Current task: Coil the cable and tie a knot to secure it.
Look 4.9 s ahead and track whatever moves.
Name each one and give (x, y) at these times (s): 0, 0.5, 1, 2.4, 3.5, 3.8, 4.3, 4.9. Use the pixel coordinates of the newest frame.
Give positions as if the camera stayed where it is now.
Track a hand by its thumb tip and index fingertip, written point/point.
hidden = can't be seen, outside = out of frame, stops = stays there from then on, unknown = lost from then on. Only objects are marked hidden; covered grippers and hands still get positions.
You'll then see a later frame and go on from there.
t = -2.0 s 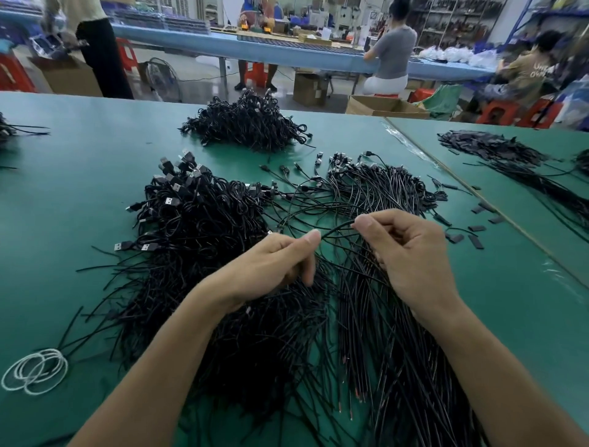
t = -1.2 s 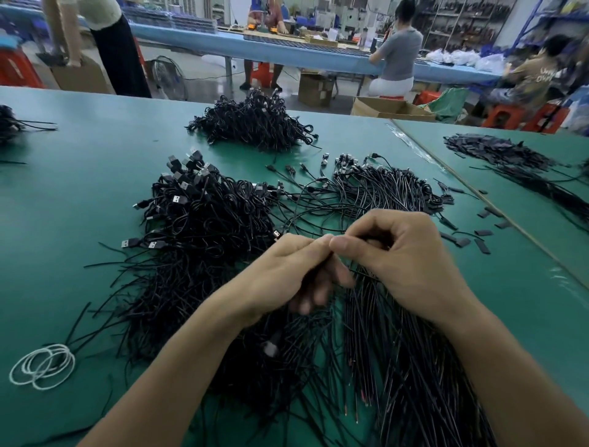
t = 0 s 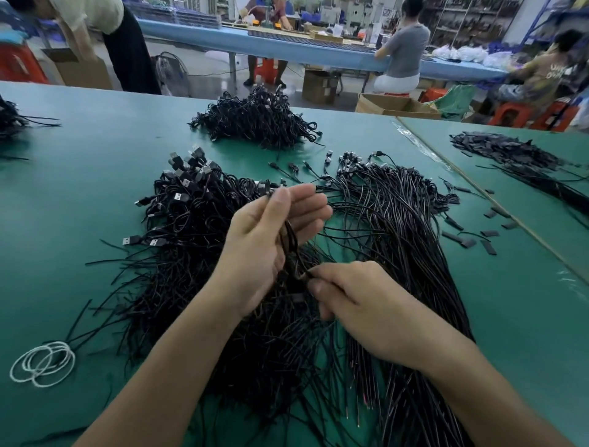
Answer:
black USB cable: (293, 253) (317, 273) (315, 284) (311, 257) (307, 246) (301, 309) (285, 339) (292, 327)
left hand: (289, 193)/(322, 197) (341, 228)/(320, 287) (326, 241)/(342, 267) (321, 220)/(334, 251) (303, 203)/(298, 266) (334, 248)/(330, 299) (361, 339)/(352, 319) (347, 298)/(350, 287)
right hand: (307, 278)/(320, 310) (340, 250)/(345, 249) (319, 256)/(332, 258) (332, 228)/(331, 234) (321, 266)/(316, 272) (316, 286)/(320, 291) (321, 292)/(320, 296) (339, 271)/(339, 268)

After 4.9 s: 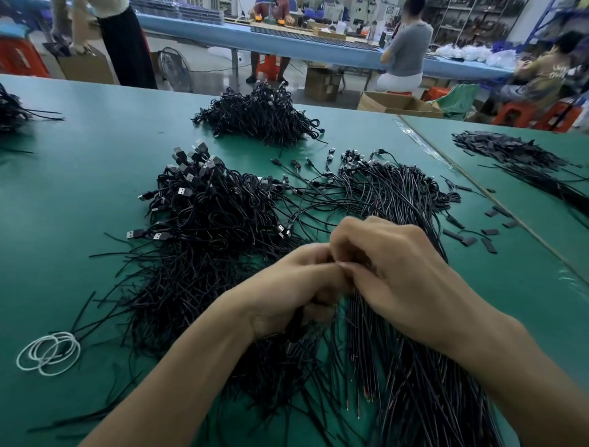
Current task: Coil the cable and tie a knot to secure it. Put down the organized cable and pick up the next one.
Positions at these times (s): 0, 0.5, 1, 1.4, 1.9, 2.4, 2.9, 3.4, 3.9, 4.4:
black USB cable: (297, 318) (359, 211) (343, 243) (351, 224) (342, 241) (355, 225) (342, 240) (273, 182) hidden hidden
black twist tie: hidden (348, 262) (358, 266) (366, 268) (365, 269) (364, 269) hidden hidden hidden hidden
left hand: (351, 291)/(355, 280) (346, 227)/(346, 214) (312, 194)/(354, 193) (362, 251)/(336, 222) (316, 215)/(338, 204) (361, 248)/(332, 236) (354, 259)/(343, 238) (280, 198)/(274, 186) (270, 193)/(276, 186) (316, 203)/(310, 217)
right hand: (343, 265)/(344, 261) (348, 229)/(381, 231) (343, 260)/(357, 246) (358, 237)/(387, 234) (344, 255)/(366, 244) (361, 238)/(394, 241) (342, 272)/(363, 266) (355, 257)/(345, 245) (357, 239)/(359, 232) (398, 183)/(388, 201)

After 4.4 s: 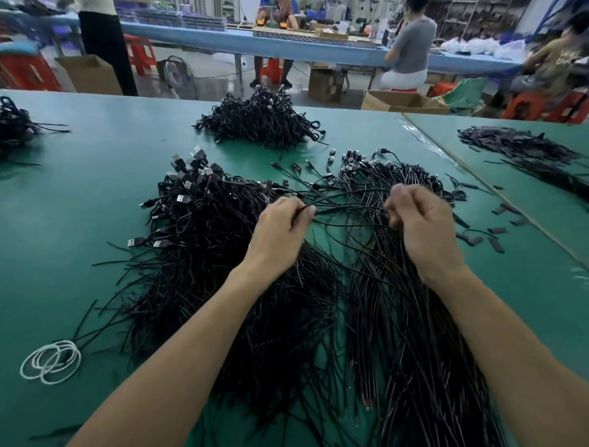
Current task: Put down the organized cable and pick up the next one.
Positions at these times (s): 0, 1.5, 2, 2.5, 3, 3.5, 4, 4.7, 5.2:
black USB cable: (348, 206) (319, 233) (295, 252) (295, 228) (277, 243) (297, 236) (318, 278) (314, 285) (285, 236)
left hand: (311, 208)/(306, 223) (322, 217)/(314, 290) (273, 199)/(296, 189) (298, 202)/(283, 257) (258, 186)/(293, 183) (301, 204)/(287, 257) (332, 230)/(338, 296) (329, 233)/(345, 273) (285, 203)/(289, 255)
right hand: (393, 186)/(383, 205) (332, 225)/(329, 248) (322, 268)/(334, 291) (329, 227)/(322, 256) (292, 287)/(317, 311) (317, 233)/(314, 259) (316, 281)/(324, 297) (323, 258)/(329, 259) (311, 288)/(321, 284)

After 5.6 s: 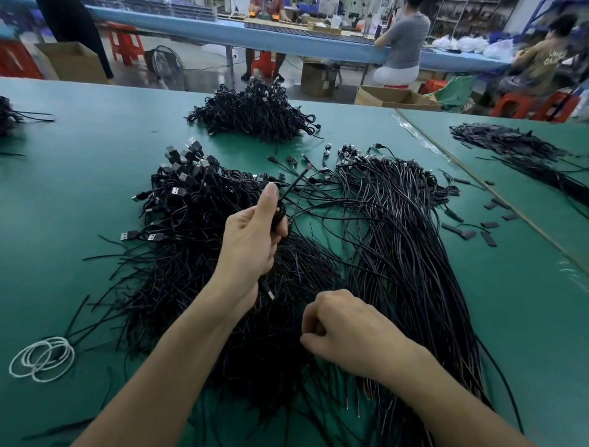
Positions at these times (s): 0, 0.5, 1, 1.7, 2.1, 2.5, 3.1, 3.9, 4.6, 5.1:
black USB cable: (278, 217) (311, 243) (296, 225) (323, 278) (317, 285) (316, 261) (340, 233) (326, 233) (335, 225) (339, 236)
black twist tie: hidden (284, 228) (278, 232) hidden hidden hidden hidden hidden (349, 262) hidden
left hand: (274, 184)/(285, 235) (314, 213)/(324, 224) (280, 185)/(326, 228) (363, 311)/(354, 292) (352, 321)/(332, 307) (330, 246)/(350, 233) (312, 218)/(336, 205) (324, 233)/(318, 220) (341, 239)/(324, 236) (347, 258)/(336, 224)
right hand: (301, 330)/(306, 336) (313, 241)/(301, 238) (309, 247)/(309, 247) (315, 264)/(314, 256) (311, 271)/(316, 274) (337, 227)/(339, 236) (340, 235)/(333, 246) (328, 244)/(328, 258) (336, 230)/(336, 240) (338, 259)/(331, 271)

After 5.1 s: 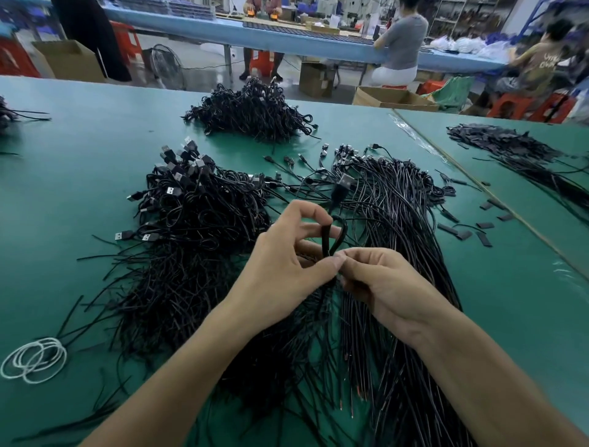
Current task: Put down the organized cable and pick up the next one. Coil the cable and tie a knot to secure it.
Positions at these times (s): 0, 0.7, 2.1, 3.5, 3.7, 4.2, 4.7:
black USB cable: (333, 237) (212, 203) hidden hidden hidden hidden hidden
black USB cable: hidden hidden (315, 203) (268, 256) (301, 254) (281, 241) (311, 257)
left hand: (340, 259)/(330, 225) (231, 218)/(207, 203) (305, 229)/(277, 241) (251, 183)/(283, 196) (281, 212)/(300, 228) (288, 185)/(294, 234) (320, 223)/(328, 282)
right hand: (332, 260)/(325, 272) (384, 256)/(394, 244) (358, 239)/(362, 218) (301, 288)/(293, 302) (338, 239)/(335, 258) (304, 250)/(304, 277) (319, 238)/(328, 242)

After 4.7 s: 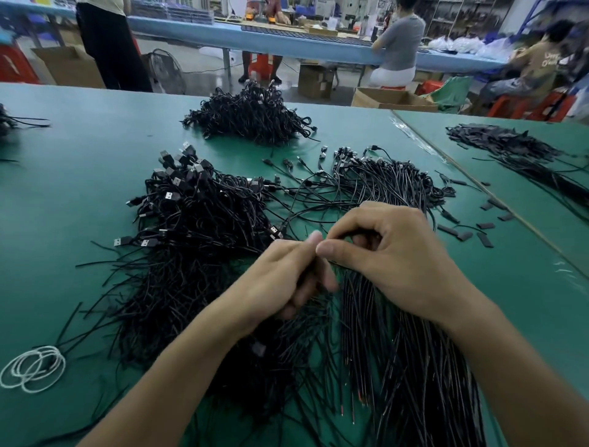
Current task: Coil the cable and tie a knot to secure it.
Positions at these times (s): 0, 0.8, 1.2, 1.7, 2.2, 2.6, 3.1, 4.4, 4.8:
black USB cable: (310, 263) (316, 281) (302, 293) (305, 269) (278, 233) (278, 231) (287, 244) (290, 290) (307, 291)
left hand: (319, 228)/(328, 287) (331, 238)/(332, 296) (332, 234)/(297, 288) (310, 216)/(335, 279) (274, 200)/(278, 253) (273, 196)/(287, 254) (289, 219)/(294, 261) (325, 260)/(304, 283) (352, 340)/(335, 313)
right hand: (318, 243)/(327, 247) (322, 266)/(326, 279) (323, 258)/(326, 257) (309, 240)/(314, 241) (306, 315)/(302, 309) (305, 316)/(299, 306) (348, 222)/(348, 227) (303, 272)/(311, 280) (308, 281)/(313, 289)

